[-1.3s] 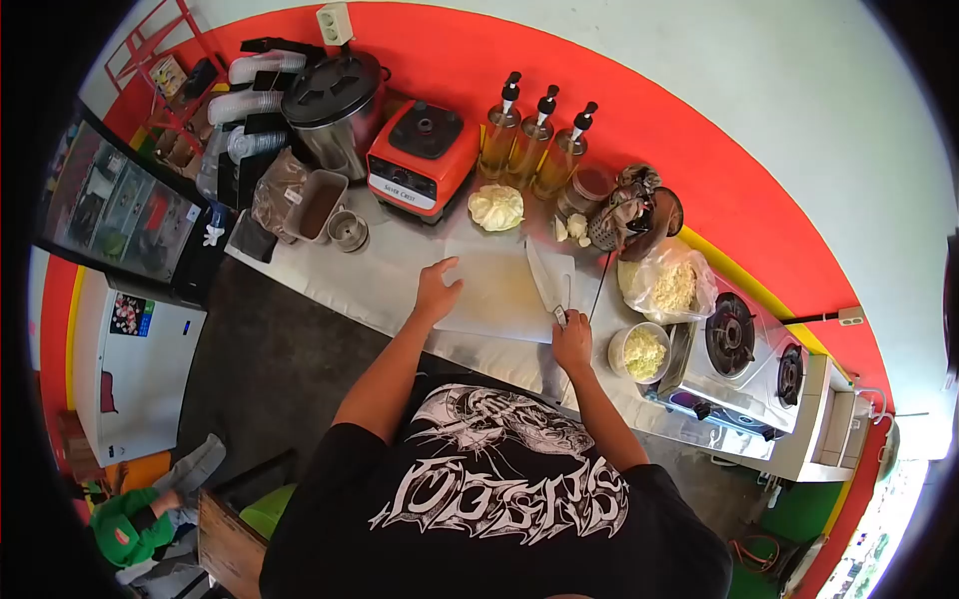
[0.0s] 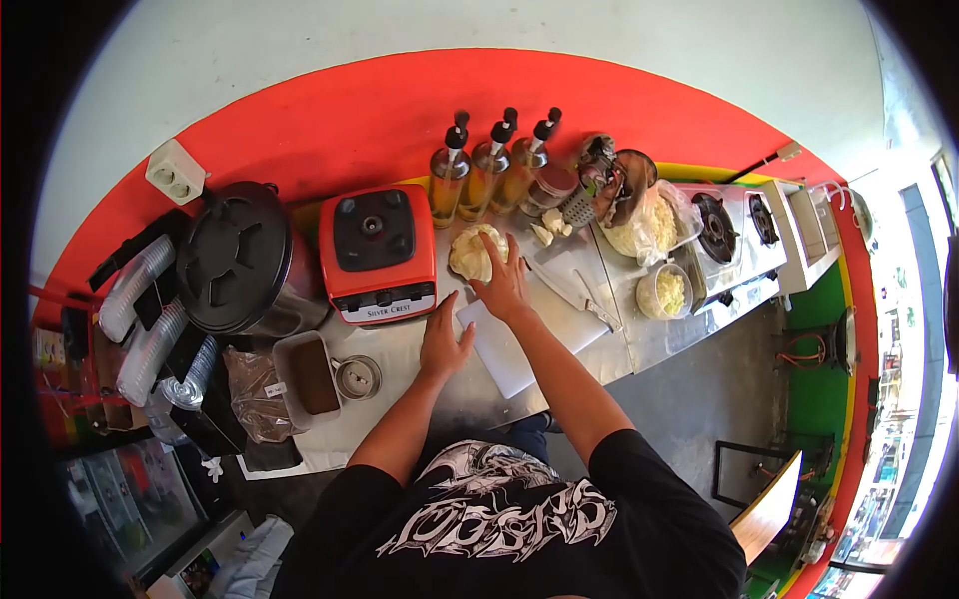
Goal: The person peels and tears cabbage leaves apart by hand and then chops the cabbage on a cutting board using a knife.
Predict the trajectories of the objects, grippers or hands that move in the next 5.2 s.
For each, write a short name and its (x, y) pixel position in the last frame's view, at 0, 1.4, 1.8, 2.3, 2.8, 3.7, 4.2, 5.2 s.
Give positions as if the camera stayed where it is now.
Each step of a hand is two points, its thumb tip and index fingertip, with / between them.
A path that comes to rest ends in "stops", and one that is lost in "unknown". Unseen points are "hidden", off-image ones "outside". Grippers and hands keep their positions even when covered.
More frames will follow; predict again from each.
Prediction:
cabbage head: (477, 252) (558, 344) (560, 355) (569, 366) (567, 364) (547, 360) (575, 353) (601, 349)
left hand: (471, 325)/(454, 292) (548, 355)/(550, 315) (551, 343)/(553, 329) (568, 354)/(571, 347) (566, 351)/(568, 344) (555, 330)/(549, 329) (589, 335)/(588, 324) (601, 348)/(607, 338)
right hand: (476, 285)/(486, 234) (580, 356)/(594, 331) (567, 372)/(587, 347) (567, 379)/(590, 364) (567, 378)/(593, 351) (553, 369)/(565, 349) (577, 372)/(595, 335) (634, 350)/(618, 345)

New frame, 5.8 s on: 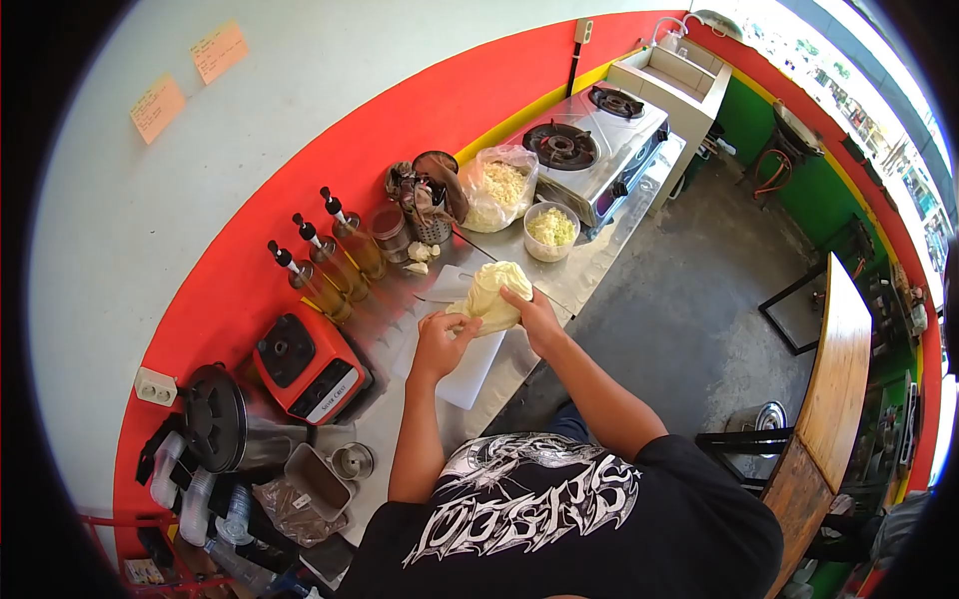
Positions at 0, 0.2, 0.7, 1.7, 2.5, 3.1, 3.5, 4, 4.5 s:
cabbage head: (499, 292) (491, 297) (487, 288) (496, 317) (494, 321) (496, 314) (491, 319) (497, 326) (462, 320)
large cabbage leaf: (462, 316) (457, 314) (461, 320) (463, 314) (455, 312) (460, 310) (453, 310) (447, 323) (437, 336)
left hand: (483, 334)/(472, 328) (476, 324)/(451, 306) (476, 322)/(468, 294) (484, 310)/(479, 305) (470, 305)/(473, 307) (483, 308)/(477, 307) (472, 306)/(471, 305) (457, 304)/(461, 304) (432, 320)/(437, 315)
right hand: (504, 286)/(501, 282) (494, 304)/(500, 289) (501, 288)/(491, 277) (502, 304)/(510, 289) (490, 333)/(508, 300) (499, 303)/(509, 286) (492, 318)/(507, 295) (506, 320)/(504, 300) (489, 302)/(470, 309)

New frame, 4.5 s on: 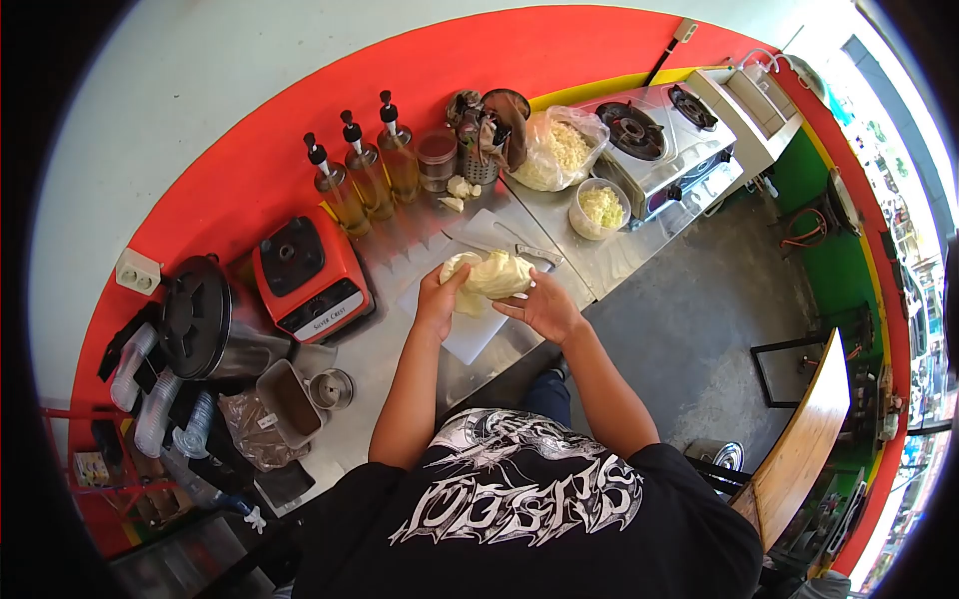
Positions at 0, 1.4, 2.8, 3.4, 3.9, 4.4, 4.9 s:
kitchen knife: (499, 243) (499, 243) (502, 279) (480, 278) (461, 289) (462, 301) (447, 279)
cabbage head: (502, 276) (394, 234) stops
large cabbage leaf: (462, 282) (395, 325) (460, 291) (463, 287) (463, 288) (454, 286) (445, 282)
left hand: (462, 264)/(467, 260) (387, 314)/(388, 307) (463, 300)/(456, 276) (467, 306)/(468, 272) (465, 303)/(454, 275) stops
right hand: (533, 264)/(507, 265) (403, 230)/(409, 228) (531, 321)/(540, 307) (503, 320)/(511, 304) (484, 337)/(491, 314) (487, 351)/(497, 327) (477, 322)/(486, 297)

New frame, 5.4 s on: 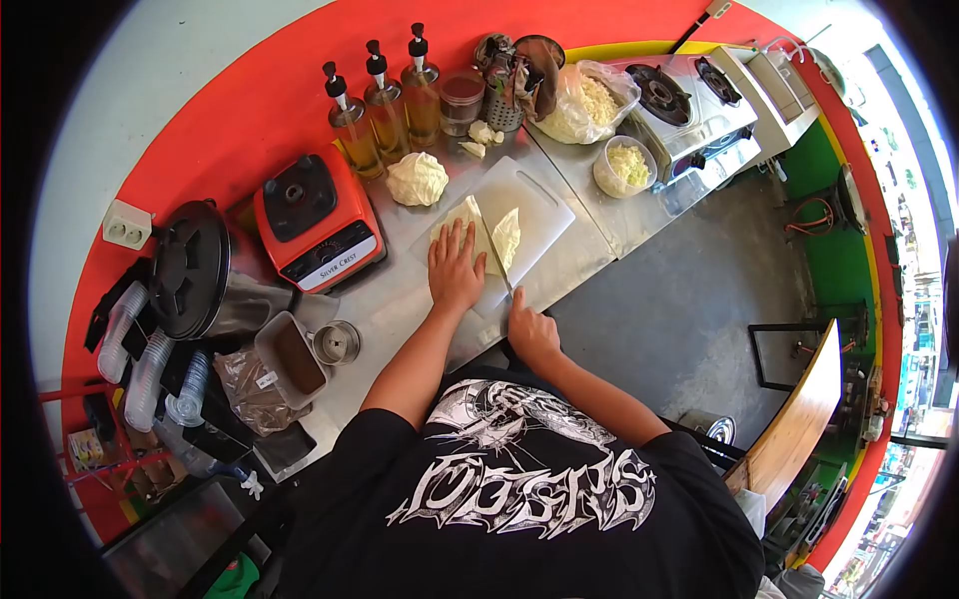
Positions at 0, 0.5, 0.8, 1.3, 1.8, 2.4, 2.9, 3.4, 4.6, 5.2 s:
kitchen knife: (494, 250) (505, 231) (499, 232) (468, 244) (468, 243) (467, 240) (457, 221) (457, 222) (477, 254) (454, 266)
large cabbage leaf: (465, 232) (467, 235) (467, 236) (450, 239) (447, 239) (446, 242) (447, 239) (448, 246) (452, 248) (437, 259)
left hand: (484, 254)/(471, 223) (480, 253)/(465, 221) (466, 251)/(452, 222) (465, 255)/(456, 230) (464, 256)/(455, 230) (464, 263)/(456, 236) (462, 270)/(454, 243) (463, 281)/(451, 254) (458, 265)/(443, 240) (450, 272)/(445, 260)
right hand: (516, 315)/(524, 290) (515, 286)/(527, 264) (510, 284)/(521, 265) (486, 298)/(496, 274) (481, 286)/(492, 270) (486, 286)/(493, 258) (468, 269)/(484, 241) (472, 270)/(481, 240) (495, 304)/(504, 277) (478, 316)/(485, 289)

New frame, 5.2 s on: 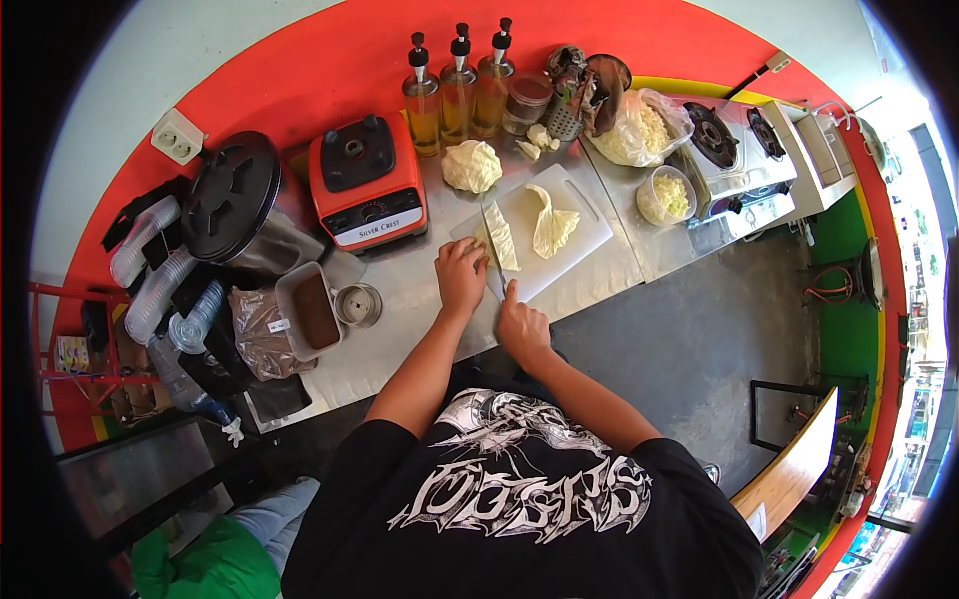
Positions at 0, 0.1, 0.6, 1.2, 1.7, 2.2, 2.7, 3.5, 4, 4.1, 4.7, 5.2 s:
kitchen knife: (493, 253) (489, 241) (496, 257) (569, 227) (591, 197) stops
large cabbage leaf: (477, 244) (476, 243) (473, 242) (496, 232) (560, 217) (503, 230) (520, 235) (468, 175) (477, 161) (475, 158) (479, 140) (483, 150)
curved cabbage leaf strip: (544, 222) (544, 222) (544, 222) (544, 222) (544, 222) (544, 222) (622, 158) (534, 99) (499, 11) (495, 1) hidden hidden
left hand: (486, 260)/(483, 247) (486, 261)/(483, 249) (483, 250)/(478, 235) (490, 223)/(491, 215) (573, 219)/(578, 214) (512, 231)/(502, 207) (529, 217)/(523, 213) (463, 156)/(458, 149) (483, 163)/(479, 158) (476, 157)/(470, 151) (471, 129)/(471, 125) (472, 131)/(470, 125)
right hand: (504, 308)/(516, 283) (503, 298)/(514, 274) (518, 315)/(523, 286) (578, 277)/(584, 260) (603, 233)/(606, 219) (583, 223)/(578, 209) (545, 213)/(546, 202) (517, 183)/(519, 177) (510, 141)/(516, 128) (501, 137)/(506, 121) (496, 144)/(504, 126) (502, 154)/(504, 149)

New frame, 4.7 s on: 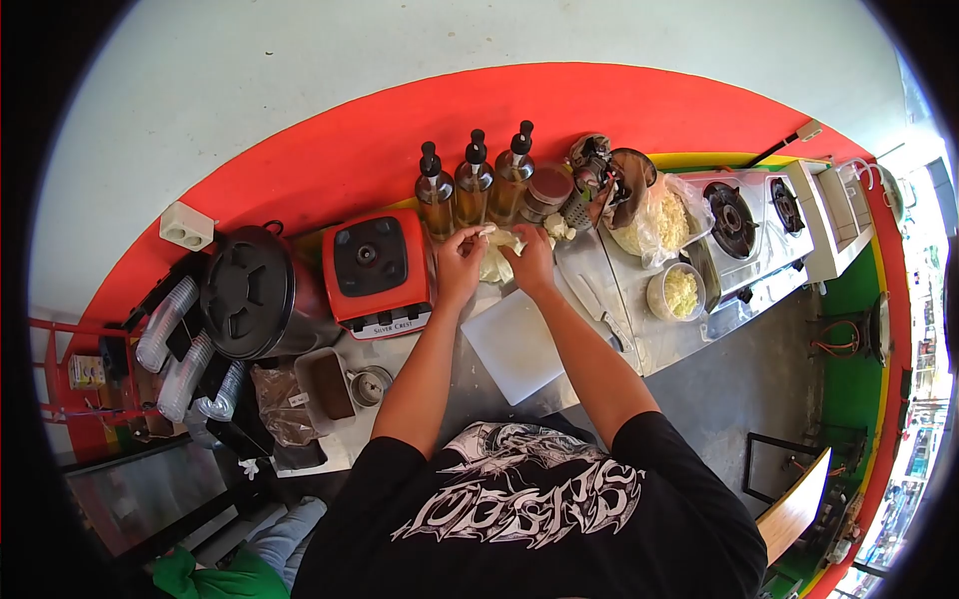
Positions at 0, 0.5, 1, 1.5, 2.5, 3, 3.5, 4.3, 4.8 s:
kitchen knife: (596, 307) (596, 307) (596, 307) (595, 301) (606, 317) (583, 323) (579, 327) (574, 332) (571, 329)
small triangular cabbage piece: hidden hidden hidden (578, 341) (571, 326) (566, 320) stops
left hand: (486, 237)/(486, 230) (487, 231)/(485, 222) (481, 259)/(474, 244) (563, 340)/(567, 324) (572, 334)/(572, 321) (564, 322)/(569, 316) (563, 320)/(565, 317) stops
right hand: (511, 246)/(520, 227) (516, 254)/(518, 246) (522, 259)/(525, 256) (600, 325)/(606, 308) (614, 355)/(617, 341) (592, 361)/(600, 357) (582, 355)/(591, 356) (576, 354)/(585, 357) (572, 353)/(582, 355)

